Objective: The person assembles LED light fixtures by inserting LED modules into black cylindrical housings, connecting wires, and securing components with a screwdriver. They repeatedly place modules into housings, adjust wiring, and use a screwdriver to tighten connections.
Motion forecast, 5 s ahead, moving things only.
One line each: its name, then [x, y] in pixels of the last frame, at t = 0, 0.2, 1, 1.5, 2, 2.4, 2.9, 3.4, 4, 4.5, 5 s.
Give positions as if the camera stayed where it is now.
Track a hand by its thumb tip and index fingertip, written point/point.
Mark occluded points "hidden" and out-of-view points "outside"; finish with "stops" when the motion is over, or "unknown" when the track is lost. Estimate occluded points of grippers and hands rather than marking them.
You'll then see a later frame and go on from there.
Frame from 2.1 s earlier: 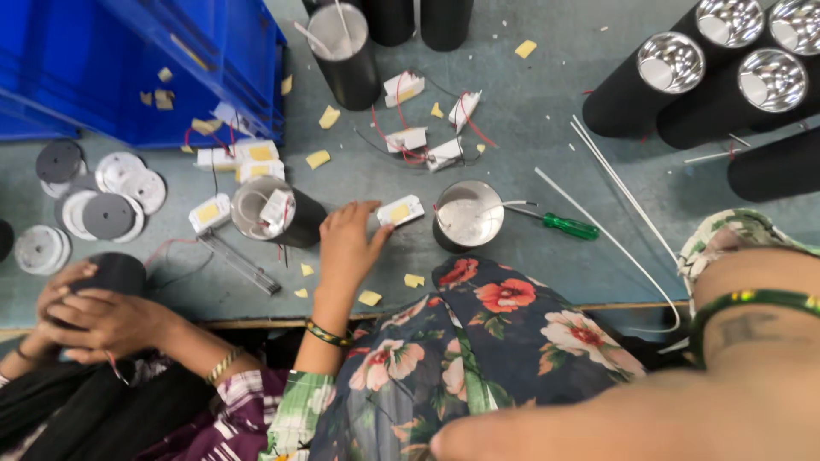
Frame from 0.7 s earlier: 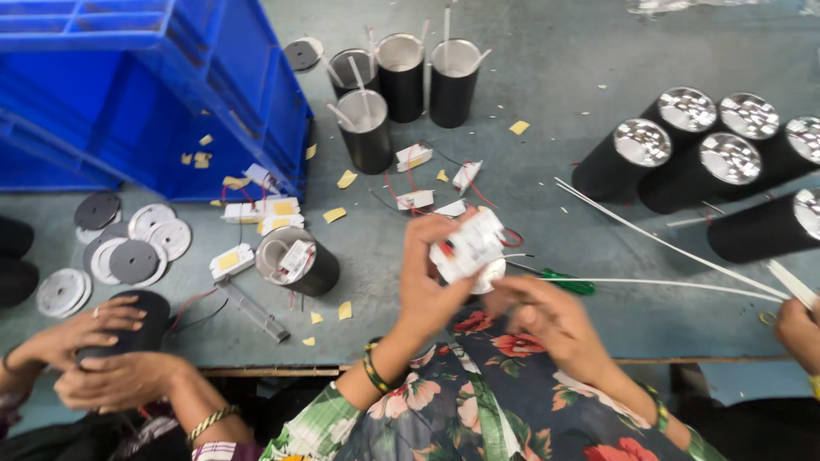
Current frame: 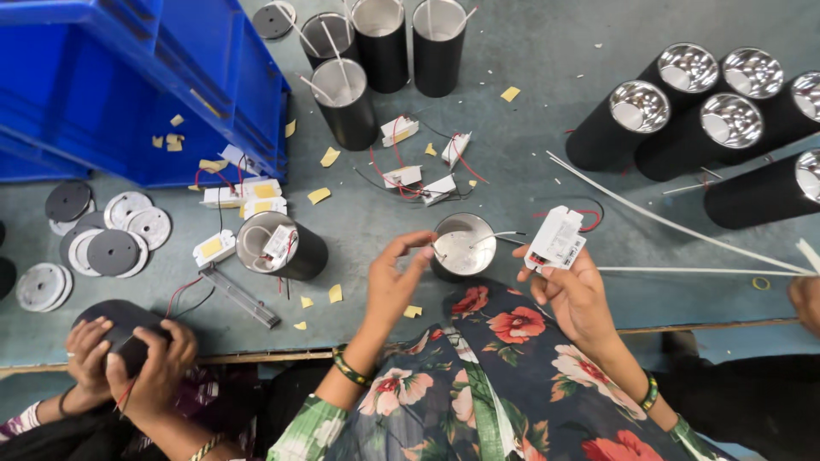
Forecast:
white LED driver module: [556, 239] [537, 240] [522, 249] [517, 252] [516, 252] [517, 254] [525, 253] [526, 254] [525, 248] [521, 245] [519, 243]
left hand: [426, 247]/[427, 234] [450, 252]/[452, 243] [477, 268]/[471, 265] [481, 268]/[474, 264] [486, 267]/[480, 262] [502, 237]/[503, 229] [478, 264]/[474, 258] [489, 265]/[480, 262] [489, 256]/[482, 252] stops
right hand: [547, 267]/[544, 238] [530, 268]/[527, 241] [510, 273]/[516, 248] [503, 274]/[515, 246] [504, 276]/[515, 249] [510, 279]/[513, 256] [512, 275]/[520, 253] [511, 276]/[521, 252] [511, 269]/[522, 246] [509, 265]/[522, 241] [507, 263]/[519, 242]

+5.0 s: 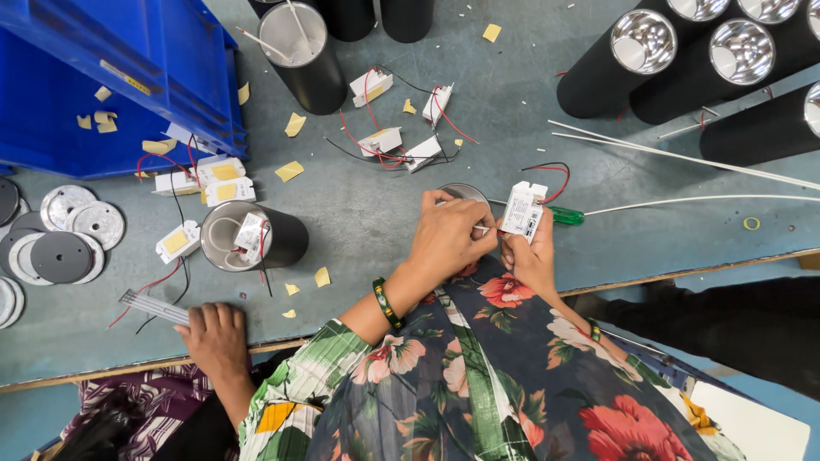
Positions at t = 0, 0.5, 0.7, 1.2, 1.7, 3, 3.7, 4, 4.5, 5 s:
white LED driver module: [523, 211] [523, 212] [527, 214] [524, 215] [525, 214] [499, 201] [476, 186] [484, 192] [488, 199] [491, 197]
left hand: [494, 232]/[485, 228] [495, 233]/[486, 228] [493, 237]/[483, 232] [493, 235]/[482, 233] [494, 236]/[483, 232] [480, 229]/[475, 215] [437, 208]/[441, 195] [464, 211]/[460, 204] [475, 211]/[467, 206] [478, 212]/[470, 206]
right hand: [511, 233]/[522, 210] [511, 235]/[521, 213] [514, 240]/[524, 215] [511, 239]/[522, 213] [512, 239]/[521, 213] [495, 222]/[505, 188] [470, 206]/[471, 168] [480, 213]/[482, 173] [479, 221]/[483, 182] [481, 220]/[484, 181]

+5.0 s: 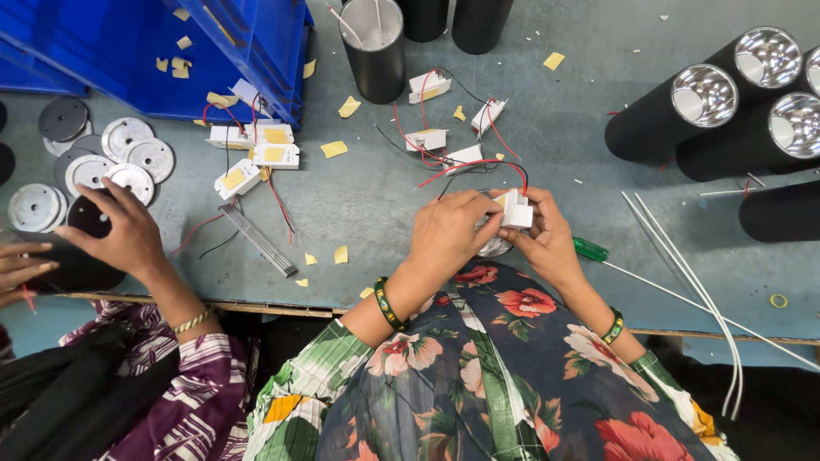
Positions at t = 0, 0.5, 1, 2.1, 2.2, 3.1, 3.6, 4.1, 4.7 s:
white LED driver module: [515, 210] [517, 210] [516, 210] [523, 190] [520, 195] [500, 221] [495, 224] [485, 233] [472, 227]
left hand: [500, 220]/[494, 213] [499, 218]/[495, 212] [500, 213]/[488, 209] [345, 230]/[344, 229] [383, 231]/[382, 227] [480, 242]/[481, 211] [467, 224]/[485, 199] [472, 282]/[479, 197] [483, 275]/[448, 204]
right hand: [500, 232]/[511, 195] [501, 232]/[513, 195] [503, 233]/[514, 194] [522, 210]/[529, 176] [520, 211]/[525, 179] [515, 236]/[507, 191] [499, 244]/[502, 205] [482, 248]/[498, 214] [466, 245]/[487, 220]

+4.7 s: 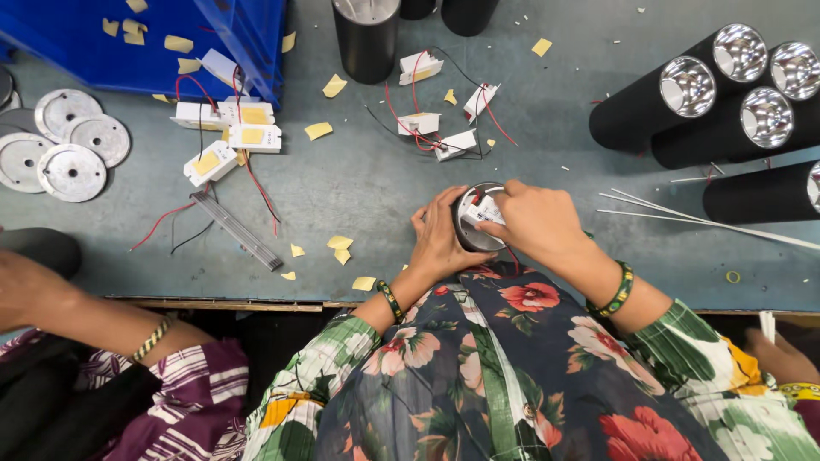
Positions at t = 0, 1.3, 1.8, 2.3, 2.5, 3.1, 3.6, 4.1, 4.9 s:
white LED driver module: [484, 211] [495, 215] [495, 217] [497, 219] [493, 222] [502, 217] [508, 205] [475, 195] [309, 177]
black cylindrical housing: [484, 219] [505, 215] [507, 217] [508, 216] [506, 216] [505, 212] [510, 205] [480, 193] [298, 170]
green-handled screwdriver: hidden [591, 236] [662, 184] [634, 221] [560, 205] [552, 197] [549, 203] [627, 184] [561, 203]
left hand: [493, 258]/[460, 188] [510, 254]/[478, 185] [511, 255]/[479, 188] [512, 256]/[480, 187] [510, 255]/[478, 186] [512, 254]/[479, 184] [516, 245]/[487, 178] [494, 227]/[441, 172] [275, 167]/[223, 140]
right hand: [480, 229]/[499, 203] [540, 217]/[546, 197] [710, 163]/[670, 184] [657, 201]/[632, 229] [590, 182]/[581, 211] [565, 185]/[567, 209] [575, 167]/[567, 195] [643, 140]/[631, 179] [503, 191]/[509, 163]

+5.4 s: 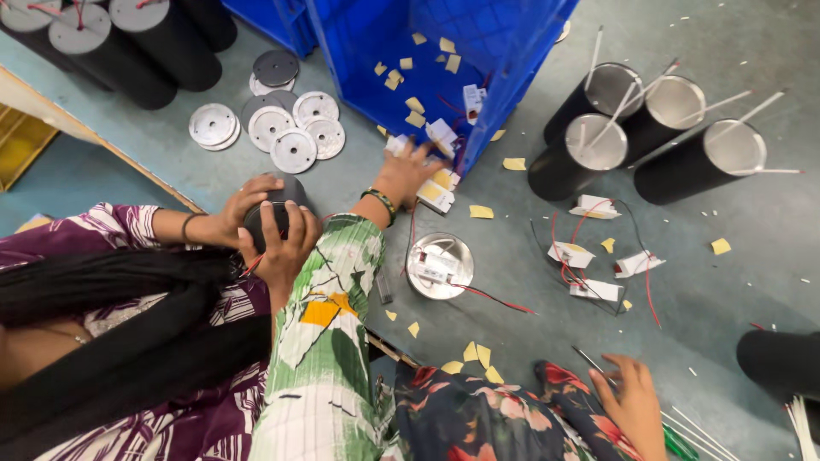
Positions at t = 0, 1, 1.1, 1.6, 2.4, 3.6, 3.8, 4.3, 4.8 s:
bunch of white LED driver modules: [429, 182] [553, 236] [619, 322] [600, 353] [570, 309] [593, 340] [598, 343] [589, 336] [589, 336]
white LED driver module: [384, 222] [384, 222] [384, 222] [384, 222] [449, 132] [605, 320] hidden hidden hidden
white LED driver module: [442, 136] [442, 136] [442, 136] [442, 136] [442, 136] hidden hidden [481, 96] [397, 23]
left hand: [410, 207]/[446, 159] [502, 258]/[551, 202] [572, 334]/[621, 280] [578, 318]/[609, 272] [449, 132]/[459, 106] [637, 369]/[609, 330] [547, 309]/[588, 285] [474, 112]/[487, 53] [389, 23]/[394, 17]
right hand: [591, 373]/[605, 354] [566, 384]/[571, 365] [568, 390]/[572, 372] [589, 406]/[590, 394] [578, 349]/[600, 306] [592, 380]/[622, 350] [597, 376]/[635, 348] unknown

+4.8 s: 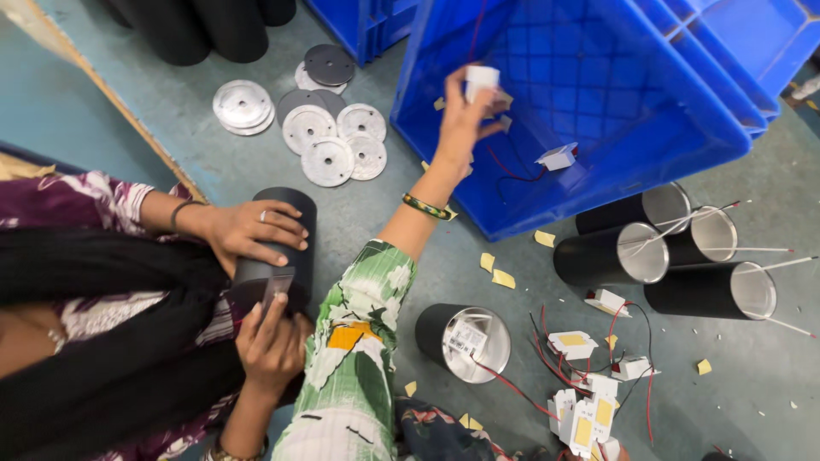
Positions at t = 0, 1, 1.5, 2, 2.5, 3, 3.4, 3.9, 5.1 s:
white LED driver module: [482, 83] [540, 139] [497, 125] [485, 362] outside outside stops
white LED driver module: [557, 158] [562, 156] [520, 133] [553, 390] outside outside outside outside hidden
yellow backing paper scrap: [703, 366] [703, 366] [703, 366] [703, 366] [703, 366] [709, 389] [717, 400] hidden hidden
left hand: [482, 86]/[483, 78] [554, 149]/[572, 135] [518, 115]/[513, 113] [514, 419]/[552, 368] outside outside [556, 377]/[545, 343] [512, 325]/[517, 321] [507, 448]/[482, 399]

